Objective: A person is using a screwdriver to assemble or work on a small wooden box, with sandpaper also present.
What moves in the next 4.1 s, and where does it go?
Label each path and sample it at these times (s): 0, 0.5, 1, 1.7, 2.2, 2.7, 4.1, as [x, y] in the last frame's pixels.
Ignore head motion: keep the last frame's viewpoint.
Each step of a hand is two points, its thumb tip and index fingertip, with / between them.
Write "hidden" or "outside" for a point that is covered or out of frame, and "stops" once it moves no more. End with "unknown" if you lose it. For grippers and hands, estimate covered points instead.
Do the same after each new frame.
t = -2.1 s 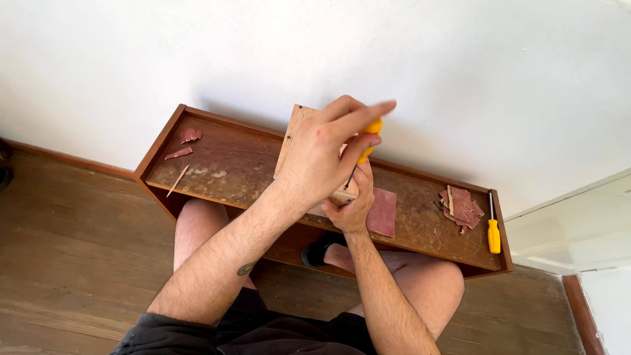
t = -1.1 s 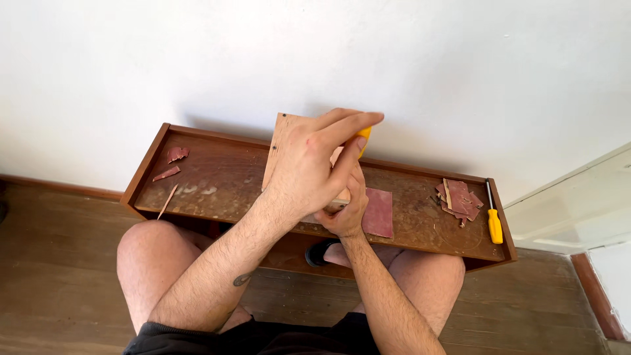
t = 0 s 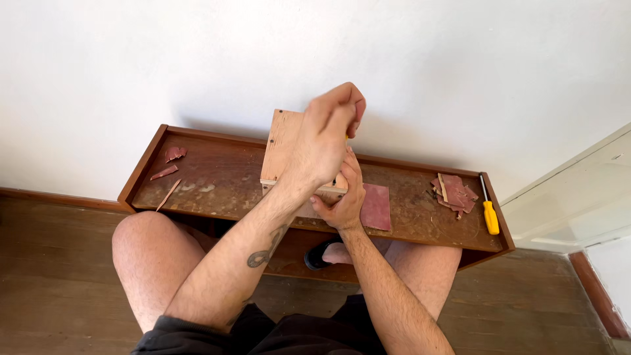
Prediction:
yellow-handled screwdriver: [347, 136] [334, 169] [334, 162] hidden hidden hidden [353, 147]
left hand: [354, 107]/[365, 121] [359, 85]/[378, 88] [364, 102]/[376, 97] [370, 71]/[366, 98] [374, 86]/[386, 99] [358, 91]/[375, 93] [384, 84]/[390, 112]

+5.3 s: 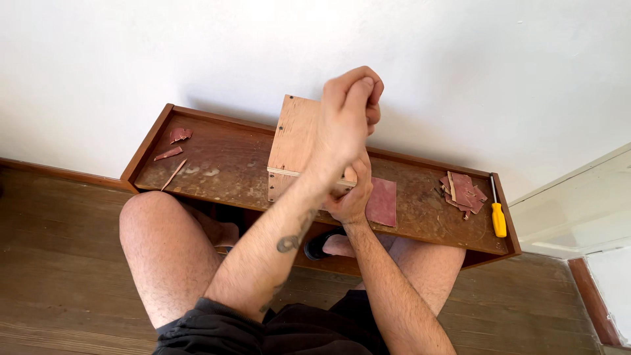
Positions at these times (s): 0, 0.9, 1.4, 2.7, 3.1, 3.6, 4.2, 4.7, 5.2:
yellow-handled screwdriver: hidden [356, 137] [357, 132] [380, 127] [379, 124] [364, 140] [348, 158] [352, 144] [355, 131]
left hand: [358, 78]/[372, 95] [392, 94]/[366, 119] [379, 72]/[366, 127] [415, 88]/[403, 127] [380, 70]/[384, 113] [397, 90]/[394, 123] [377, 83]/[355, 111] [393, 84]/[391, 111] [378, 90]/[361, 113]

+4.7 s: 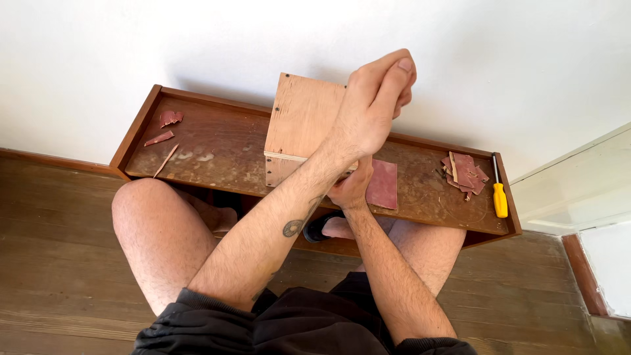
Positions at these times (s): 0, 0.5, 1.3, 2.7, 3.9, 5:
yellow-handled screwdriver: [356, 127] [360, 113] [296, 114] [497, 196] [369, 147] [306, 142]
left hand: [403, 59]/[399, 90] [385, 67]/[366, 93] [310, 116]/[314, 113] [305, 173]/[301, 123] [282, 159]/[279, 111] [289, 157]/[278, 130]
right hand: [323, 168]/[351, 140] [320, 170]/[352, 139] [338, 191]/[362, 130] [478, 192]/[484, 185] [353, 143]/[349, 135] [290, 142]/[293, 139]

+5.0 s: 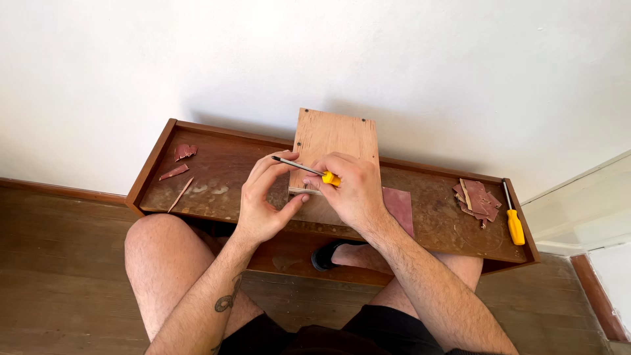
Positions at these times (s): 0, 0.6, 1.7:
yellow-handled screwdriver: [325, 177] [323, 179] [357, 131]
left hand: [309, 192]/[300, 166] [311, 194]/[303, 169] [333, 173]/[339, 165]
right hand: [309, 176]/[313, 174] [309, 180]/[315, 178] [344, 148]/[352, 89]

